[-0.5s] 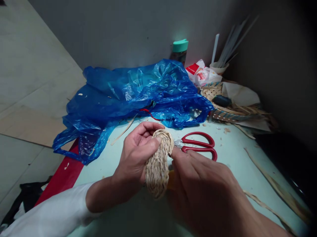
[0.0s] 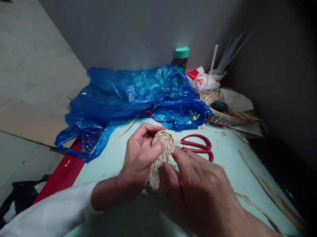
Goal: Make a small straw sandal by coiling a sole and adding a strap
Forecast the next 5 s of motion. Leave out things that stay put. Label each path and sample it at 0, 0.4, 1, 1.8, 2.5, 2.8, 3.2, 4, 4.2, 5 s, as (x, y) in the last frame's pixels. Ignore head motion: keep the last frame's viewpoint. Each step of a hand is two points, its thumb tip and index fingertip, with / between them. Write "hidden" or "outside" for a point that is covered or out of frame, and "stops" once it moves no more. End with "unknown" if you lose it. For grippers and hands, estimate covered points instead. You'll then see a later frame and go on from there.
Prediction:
coiled straw sole with braided tail: (160, 162) (169, 156) (186, 159) (162, 148) (125, 111) (126, 112) (116, 108) (156, 140) (166, 156) (187, 200)
left hand: (167, 138)/(164, 133) (167, 137)/(163, 130) (186, 147)/(183, 139) (160, 130)/(158, 125) (118, 89)/(115, 87) (120, 92)/(118, 90) (117, 93)/(111, 88) (149, 120)/(148, 115) (156, 131)/(159, 127) (182, 170)/(180, 162)
right hand: (170, 165)/(166, 155) (179, 156)/(181, 166) (193, 152)/(189, 162) (200, 149)/(189, 150) (232, 126)/(220, 132) (245, 125)/(233, 135) (252, 128)/(240, 141) (224, 138)/(209, 125) (204, 161)/(191, 146) (210, 137)/(196, 132)

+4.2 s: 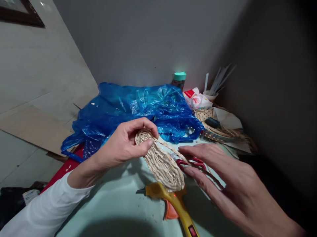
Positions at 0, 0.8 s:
coiled straw sole with braided tail: (160, 163) (176, 204)
left hand: (153, 142)/(156, 138) (173, 177)/(172, 170)
right hand: (191, 170)/(181, 156) (199, 150)/(187, 145)

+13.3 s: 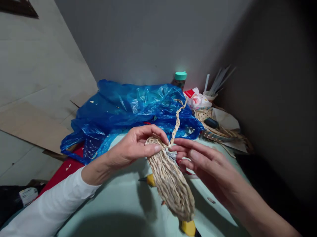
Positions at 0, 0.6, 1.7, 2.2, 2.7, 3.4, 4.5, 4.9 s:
coiled straw sole with braided tail: (169, 180) (175, 184) (172, 177) (169, 171) (166, 170) (165, 165) (189, 150) (199, 150)
left hand: (164, 148)/(166, 143) (173, 156)/(175, 146) (171, 152)/(171, 140) (168, 150)/(169, 138) (169, 149)/(170, 142) (166, 145)/(168, 137) (161, 134)/(171, 131) (165, 139)/(176, 140)
right hand: (189, 150)/(177, 144) (186, 158)/(186, 160) (181, 170)/(178, 171) (183, 167)/(183, 170) (182, 168)/(183, 173) (181, 166)/(179, 171) (203, 162)/(212, 125) (237, 146)/(217, 121)

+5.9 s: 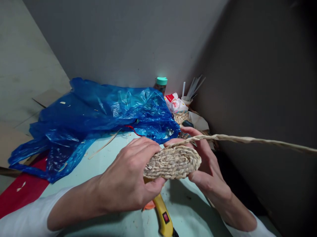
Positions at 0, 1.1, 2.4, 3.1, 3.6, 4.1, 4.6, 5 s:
coiled straw sole with braided tail: (172, 163) (172, 166) (198, 177) (192, 175) (193, 174) (190, 174) (189, 171) (186, 168)
left hand: (165, 177)/(164, 160) (163, 175)/(164, 162) (153, 151)/(161, 159) (154, 148)/(148, 163) (151, 141)/(149, 151) (147, 133)/(150, 139) (160, 150)/(162, 138) (173, 186)/(170, 156)
right hand: (187, 171)/(182, 130) (175, 188)/(173, 150) (230, 189)/(198, 146) (220, 186)/(192, 145) (219, 184)/(190, 145) (215, 186)/(189, 145) (211, 186)/(190, 145) (207, 199)/(196, 152)

